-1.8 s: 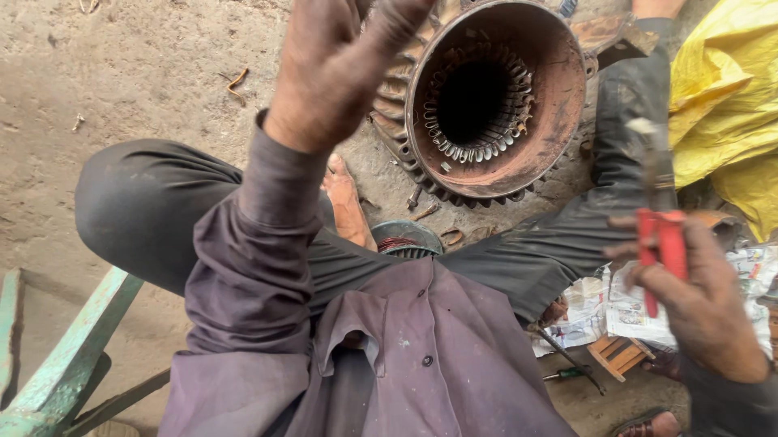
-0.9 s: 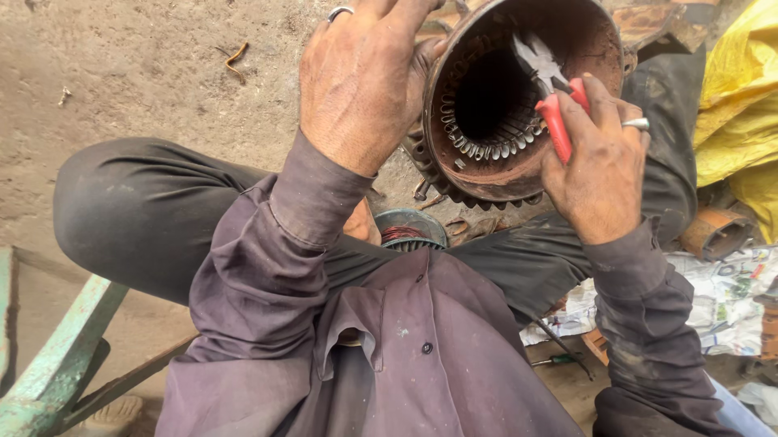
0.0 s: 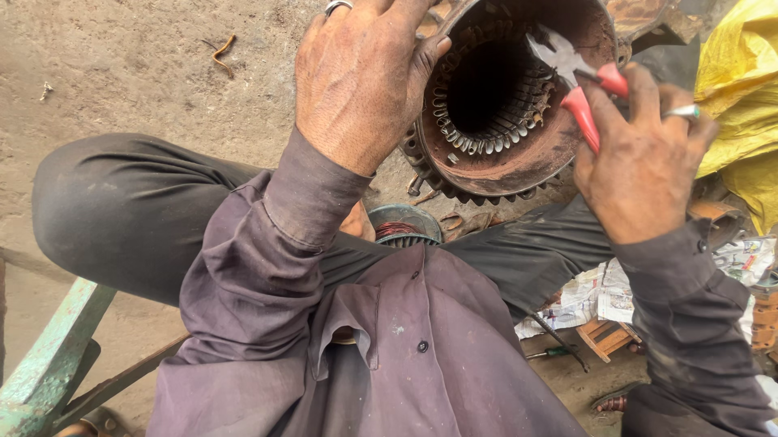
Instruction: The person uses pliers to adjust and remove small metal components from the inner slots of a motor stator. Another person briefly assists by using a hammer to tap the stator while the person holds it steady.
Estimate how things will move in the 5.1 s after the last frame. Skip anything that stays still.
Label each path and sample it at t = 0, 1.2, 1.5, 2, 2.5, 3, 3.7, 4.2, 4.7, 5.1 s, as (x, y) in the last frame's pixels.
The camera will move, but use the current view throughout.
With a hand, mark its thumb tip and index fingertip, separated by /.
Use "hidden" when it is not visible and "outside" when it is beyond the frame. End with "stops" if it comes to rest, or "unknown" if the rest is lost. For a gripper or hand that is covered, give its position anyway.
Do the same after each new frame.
red-handled pliers: (590, 87) (527, 265) (655, 289) (596, 193) (604, 67) (604, 60) (605, 56) (748, 222) (592, 117) (632, 100)
left hand: (438, 44)/outside (433, 19)/outside (484, 78)/(485, 26) (432, 247)/(434, 217) (428, 157)/(426, 128) (403, 141)/(401, 116) (418, 135)/(415, 108) (467, 137)/(466, 98) (407, 89)/(388, 36) (481, 16)/(481, 18)
right hand: (595, 149)/(594, 98) (533, 283)/(540, 258) (620, 321)/(622, 305) (585, 228)/(594, 194) (612, 100)/(616, 57) (602, 83)/(623, 46) (615, 73)/(661, 66) (698, 253)/(701, 233) (578, 157)/(594, 127) (617, 143)/(640, 113)

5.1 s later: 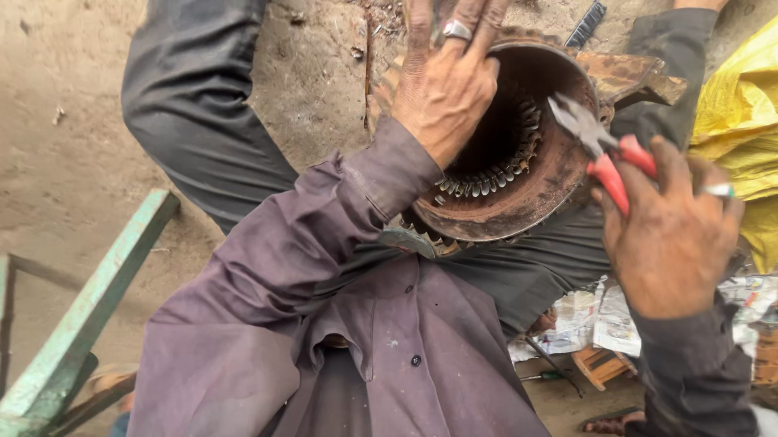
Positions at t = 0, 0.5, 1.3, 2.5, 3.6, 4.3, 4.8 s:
red-handled pliers: (614, 155) (579, 186) (564, 97) (583, 156) (671, 304) (537, 110) (546, 115)
left hand: (462, 68)/(462, 70) (436, 93)/(437, 85) (344, 143)/(343, 121) (380, 154)/(381, 130) (390, 151)/(392, 128) (349, 174)/(348, 151) (363, 176)/(361, 153)
right hand: (598, 197)/(621, 169) (574, 219)/(587, 189) (606, 139)/(597, 102) (613, 199)/(618, 173) (641, 321)/(648, 286) (542, 152)/(569, 115) (548, 143)/(586, 118)

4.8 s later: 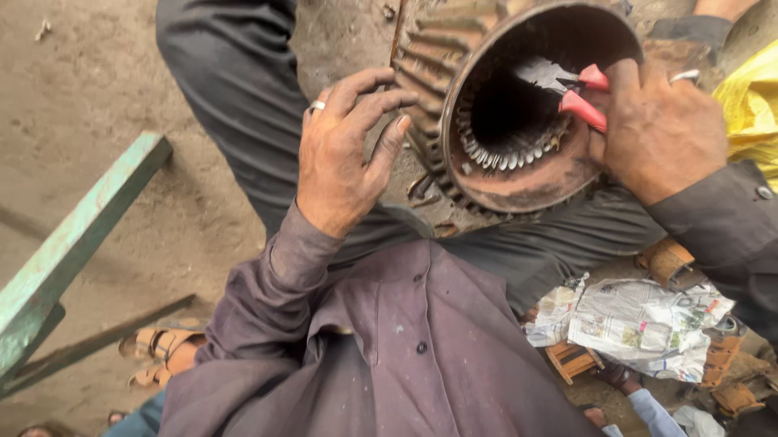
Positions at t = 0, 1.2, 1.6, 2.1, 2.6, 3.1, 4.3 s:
red-handled pliers: (583, 90) (569, 115) (569, 112) (572, 80) (576, 82) hidden (528, 144)
left hand: (407, 123)/(410, 97) (466, 96)/(477, 80) (457, 118)/(463, 108) (461, 124)/(471, 92) (466, 127)/(478, 90) (465, 116)/(476, 85) (424, 131)/(423, 110)
right hand: (583, 119)/(623, 97) (575, 139)/(581, 111) (574, 138)/(588, 114) (597, 104)/(609, 73) (602, 92)/(637, 78) (712, 328)/(716, 310) (540, 167)/(546, 142)

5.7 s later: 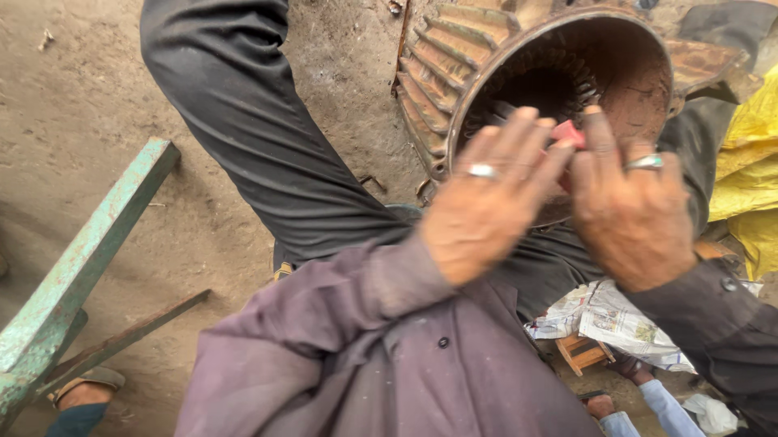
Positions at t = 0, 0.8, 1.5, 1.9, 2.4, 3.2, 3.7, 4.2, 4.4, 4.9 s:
red-handled pliers: (562, 141) (561, 178) (667, 282) (571, 223) (553, 163) (553, 143) (564, 134) (561, 146) (553, 154) (528, 185)
left hand: (532, 188)/(557, 140) (552, 190)/(575, 141) (757, 334)/(772, 295) (622, 235)/(672, 187) (599, 178)/(643, 118) (603, 151)/(649, 100) (624, 146)/(664, 83) (612, 156)/(656, 92) (602, 153)/(604, 135) (550, 210)/(541, 198)
right hand: (584, 169)/(593, 152) (561, 207)/(590, 175) (705, 338)/(749, 315) (610, 275)/(638, 246) (591, 205)/(605, 178) (601, 175)/(616, 169) (628, 156)/(645, 151) (609, 185)/(637, 157) (585, 198)/(616, 163) (535, 228)/(558, 202)

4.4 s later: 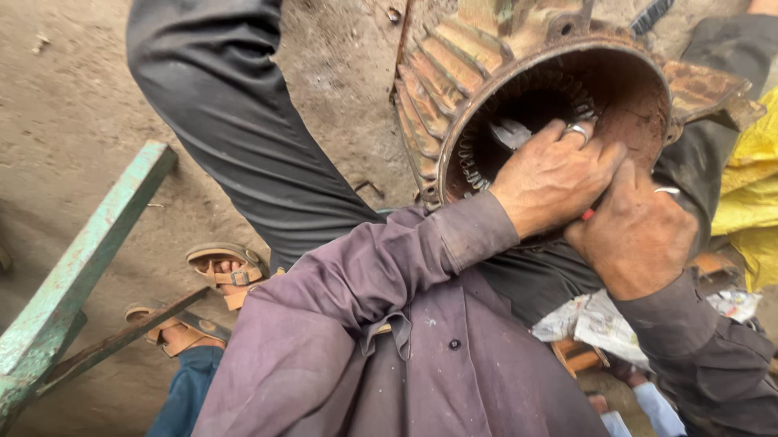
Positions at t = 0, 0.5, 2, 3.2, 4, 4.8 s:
red-handled pliers: (553, 170) (527, 199) (555, 184) (543, 321) (565, 245) (556, 156)
left hand: (603, 172)/(606, 154) (548, 225)/(540, 212) (599, 213)/(659, 176) (583, 381)/(584, 353) (498, 38)/outside (573, 241)/(629, 195)
right hand: (584, 216)/(617, 183) (532, 244)/(557, 218) (574, 257)/(593, 201) (561, 357)/(585, 323) (565, 305)/(585, 277) (546, 206)/(575, 155)

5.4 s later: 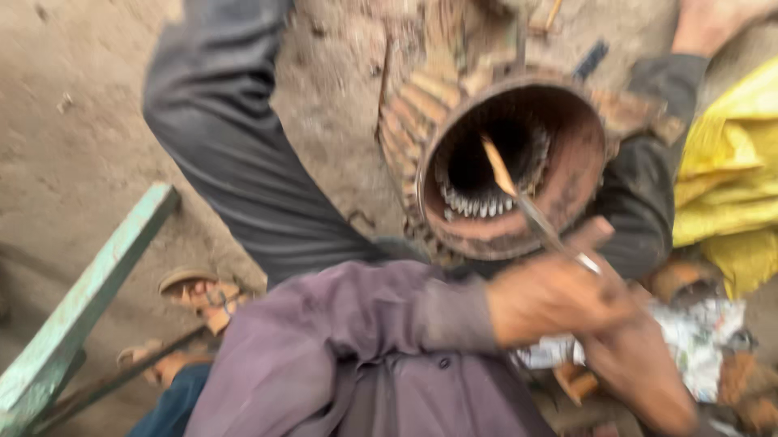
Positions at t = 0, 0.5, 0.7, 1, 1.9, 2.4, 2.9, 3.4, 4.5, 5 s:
red-handled pliers: (565, 252) (586, 382) (562, 360) (581, 315) (591, 224) (582, 229) (602, 267) (555, 298) (601, 205) (606, 203)
thin tan slot strip: (498, 166) (538, 293) (514, 277) hidden hidden hidden hidden hidden hidden hidden
left hand: (598, 294)/(629, 285) (523, 283)/(567, 255) (488, 231)/(496, 226) (450, 37)/(468, 34) (501, 289)/(513, 270) (575, 303)/(585, 229) (615, 278)/(629, 257) (549, 305)/(572, 285) (578, 247)/(592, 230) (590, 233)/(601, 219)
right hand: (579, 309)/(594, 270) (565, 405)/(570, 374) (562, 403)/(569, 359) (582, 366)/(573, 339) (634, 250)/(637, 220) (612, 255)/(611, 214) (606, 297)/(630, 276) (570, 337)/(565, 311) (718, 238)/(679, 212) (718, 243)/(666, 213)

